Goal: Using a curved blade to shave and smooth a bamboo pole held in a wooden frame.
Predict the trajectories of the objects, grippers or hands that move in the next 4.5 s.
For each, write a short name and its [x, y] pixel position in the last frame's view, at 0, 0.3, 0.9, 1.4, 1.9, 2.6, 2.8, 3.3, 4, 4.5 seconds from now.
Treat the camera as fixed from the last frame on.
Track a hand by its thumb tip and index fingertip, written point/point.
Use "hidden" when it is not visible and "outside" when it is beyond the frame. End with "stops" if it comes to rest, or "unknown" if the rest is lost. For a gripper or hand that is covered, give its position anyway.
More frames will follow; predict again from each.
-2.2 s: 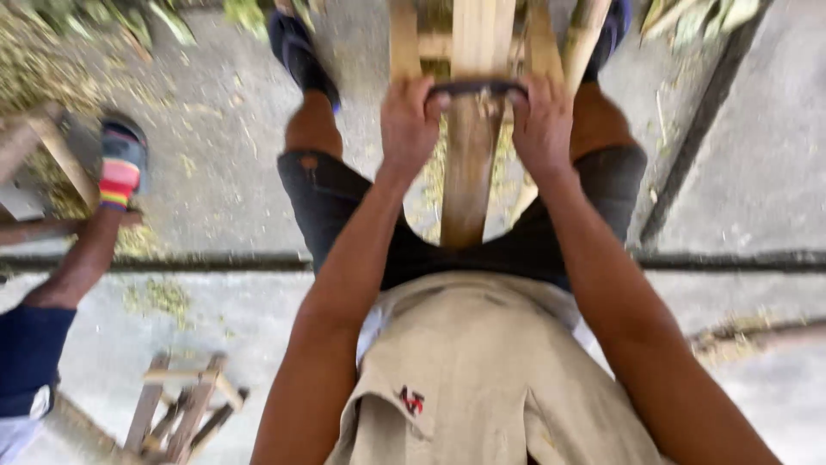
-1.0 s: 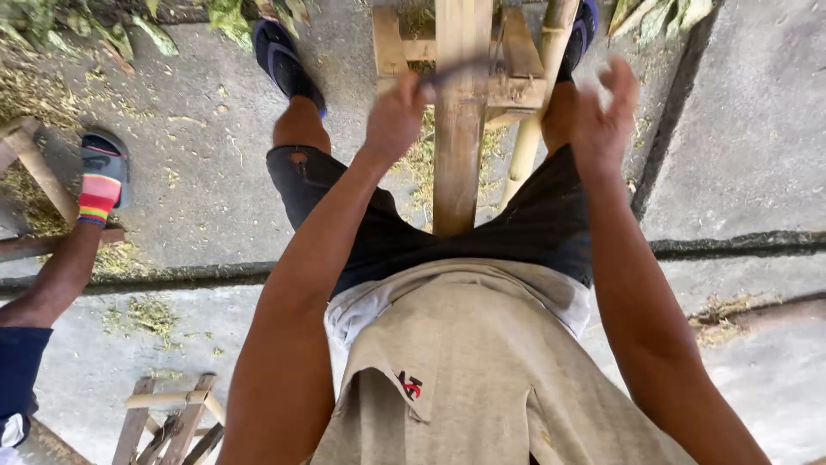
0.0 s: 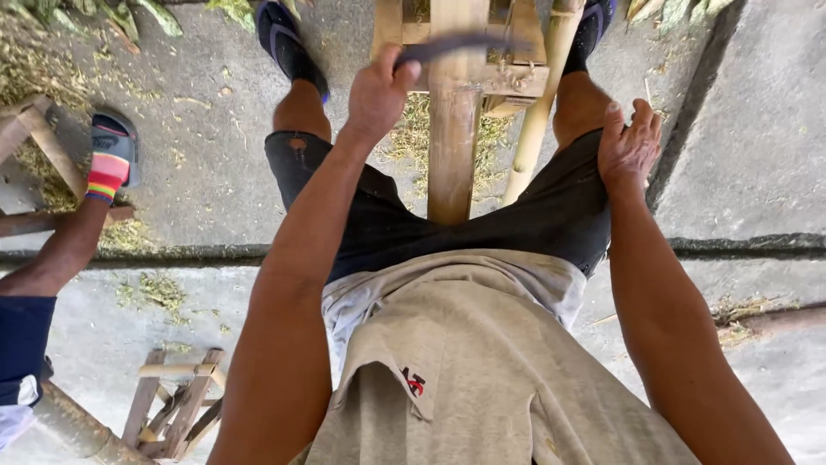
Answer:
dark curved blade: [465, 41] [463, 22] [461, 71] [457, 71] [466, 54] [473, 39] [466, 77] [469, 82] [476, 114] [473, 125]
left hand: [419, 78]/[418, 76] [415, 78]/[411, 82] [415, 81]/[407, 74] [431, 76]/[421, 70] [438, 61]/[423, 53] [448, 65]/[433, 57] [437, 73]/[421, 57] [431, 105]/[418, 87] [414, 107]/[415, 101] [411, 117]/[417, 109]
right hand: [613, 103]/[636, 102] [611, 103]/[637, 103] [605, 100]/[629, 101] [492, 68]/[505, 52] [504, 70]/[512, 69] [507, 59]/[515, 61] [506, 61]/[513, 53] [507, 86]/[516, 88] [584, 149]/[635, 123] [593, 141]/[634, 124]

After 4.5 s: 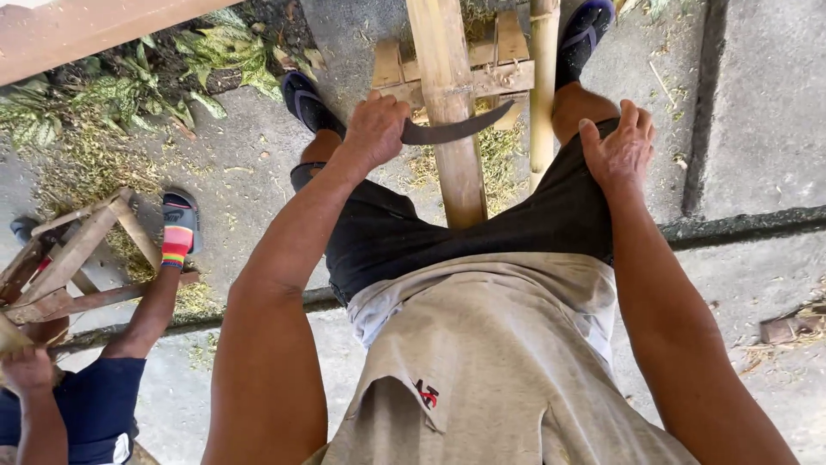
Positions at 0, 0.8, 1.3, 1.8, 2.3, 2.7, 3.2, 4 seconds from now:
dark curved blade: [458, 130] [447, 144] [459, 145] [454, 120] [429, 97] [423, 111] [440, 108] [420, 125]
left hand: [397, 132]/[401, 124] [386, 112]/[389, 109] [390, 120]/[397, 114] [392, 133]/[397, 130] [367, 122]/[370, 118] [368, 132]/[371, 128] [378, 111]/[386, 104] [369, 88]/[369, 86]
right hand: [584, 125]/[627, 101] [580, 120]/[621, 97] [581, 113]/[621, 91] [581, 109]/[623, 87] [577, 100]/[617, 78] [576, 95]/[617, 73] [568, 104]/[605, 85] [562, 111]/[595, 93]

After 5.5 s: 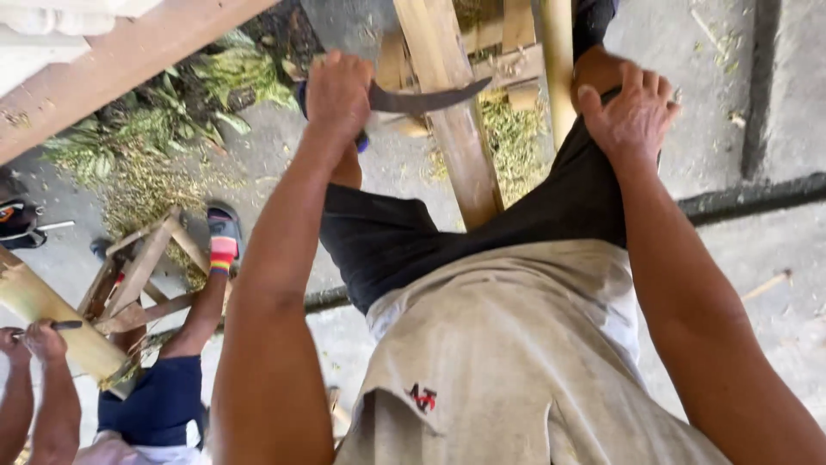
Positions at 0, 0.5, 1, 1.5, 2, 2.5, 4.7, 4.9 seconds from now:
dark curved blade: [431, 101] [433, 119] [440, 103] [414, 69] [468, 135] [372, 125] outside [432, 25]
left hand: [383, 93]/[382, 93] [380, 103]/[381, 109] [385, 99]/[382, 100] [358, 80]/[361, 84] [416, 158]/[419, 144] [390, 167]/[388, 168] outside [405, 56]/[398, 70]
right hand: [585, 88]/[627, 61] [585, 90]/[625, 64] [586, 87]/[623, 60] [586, 89]/[624, 61] [596, 77]/[632, 50] [524, 137]/[553, 85] outside [468, 7]/[481, 3]

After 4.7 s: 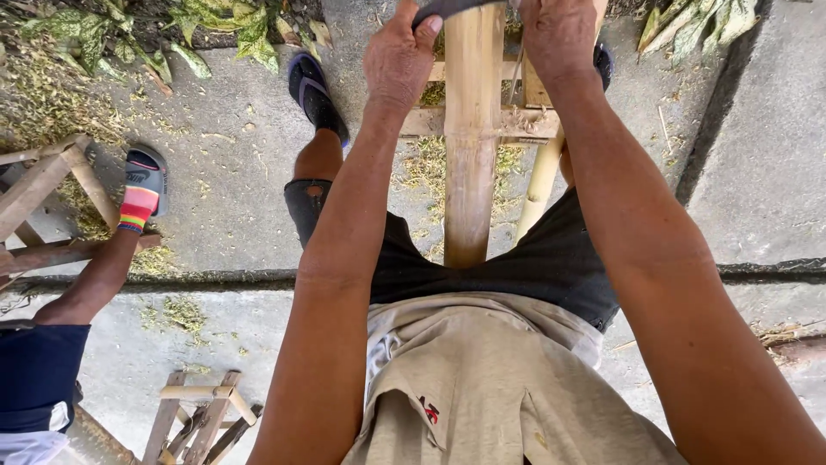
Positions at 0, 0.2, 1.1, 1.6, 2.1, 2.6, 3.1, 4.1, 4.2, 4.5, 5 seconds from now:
dark curved blade: [454, 4] [476, 63] [476, 57] [476, 53] [478, 105] [473, 69] [445, 23] [478, 100] [482, 58] [480, 105] [483, 103]
left hand: [435, 19]/[423, 12] [443, 83]/[429, 92] [432, 12]/[418, 10] [437, 69]/[422, 60] [443, 109]/[431, 103] [437, 90]/[430, 82] [433, 39]/[422, 23] [443, 115]/[431, 108] [444, 81]/[433, 74] [441, 116]/[432, 114] [443, 107]/[431, 98]
right hand: outside/[534, 2] [513, 60]/[524, 60] unknown

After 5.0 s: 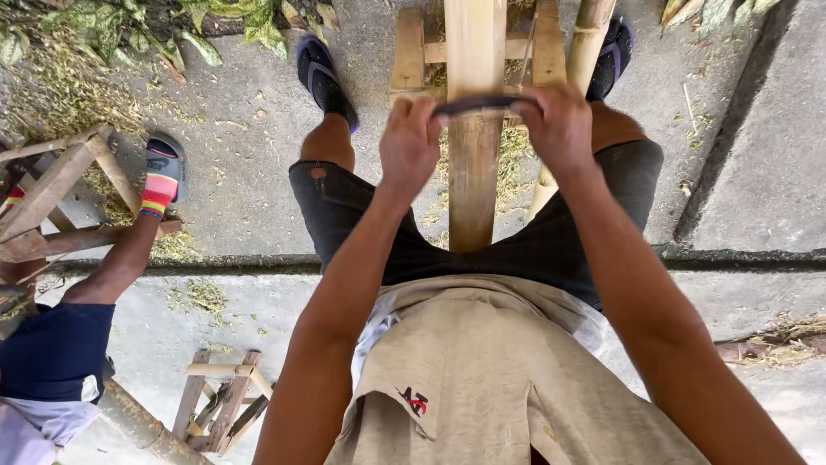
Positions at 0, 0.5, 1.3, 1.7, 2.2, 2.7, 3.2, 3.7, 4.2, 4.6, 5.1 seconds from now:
dark curved blade: [481, 103] [481, 115] [477, 118] [485, 113] [477, 125] [462, 87] [449, 76] [486, 110] [482, 111] [482, 136] [484, 113]
left hand: [441, 108]/[430, 99] [441, 107]/[431, 88] [441, 118]/[431, 104] [446, 117]/[435, 106] [443, 135]/[432, 126] [427, 117]/[419, 110] [424, 116]/[417, 120] [424, 121]/[419, 123] [436, 118]/[428, 123] [425, 116]/[420, 120] [433, 117]/[426, 119]
right hand: [518, 92]/[523, 91] [517, 96]/[524, 90] [516, 117]/[522, 111] [520, 106]/[526, 109] [515, 127]/[521, 121] [599, 168]/[633, 152] [618, 155]/[637, 152] [610, 147]/[628, 148] stops

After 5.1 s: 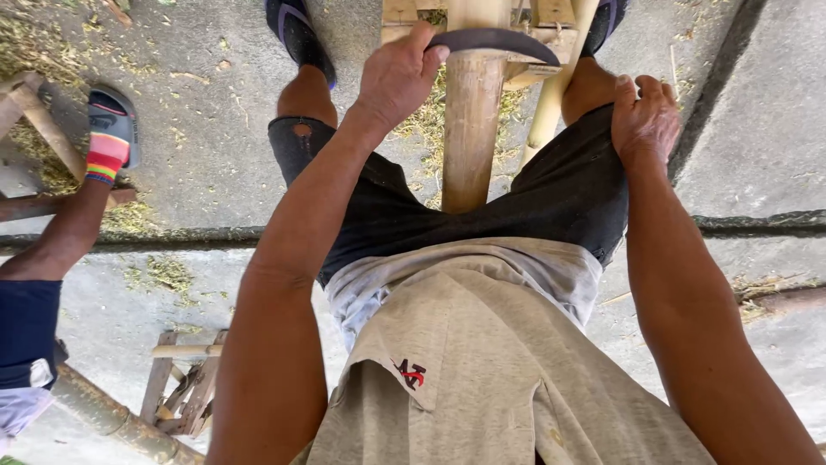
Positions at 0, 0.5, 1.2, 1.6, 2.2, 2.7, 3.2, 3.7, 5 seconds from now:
dark curved blade: [497, 39] [492, 51] [467, 11] [492, 51] [493, 38] outside [466, 19] [486, 39] [326, 60]
left hand: [439, 42]/[430, 46] [440, 64]/[431, 58] [432, 63]/[418, 61] [437, 52]/[428, 56] [425, 47]/[419, 52] [434, 56]/[428, 64] outside/[418, 6] [431, 48]/[424, 45] [316, 121]/[324, 136]
right hand: [626, 78]/[639, 85] [629, 83]/[640, 89] [627, 81]/[640, 87] [629, 75]/[643, 83] [627, 71]/[642, 77] [627, 67]/[642, 73] [626, 64]/[641, 71] [634, 61]/[646, 69] outside

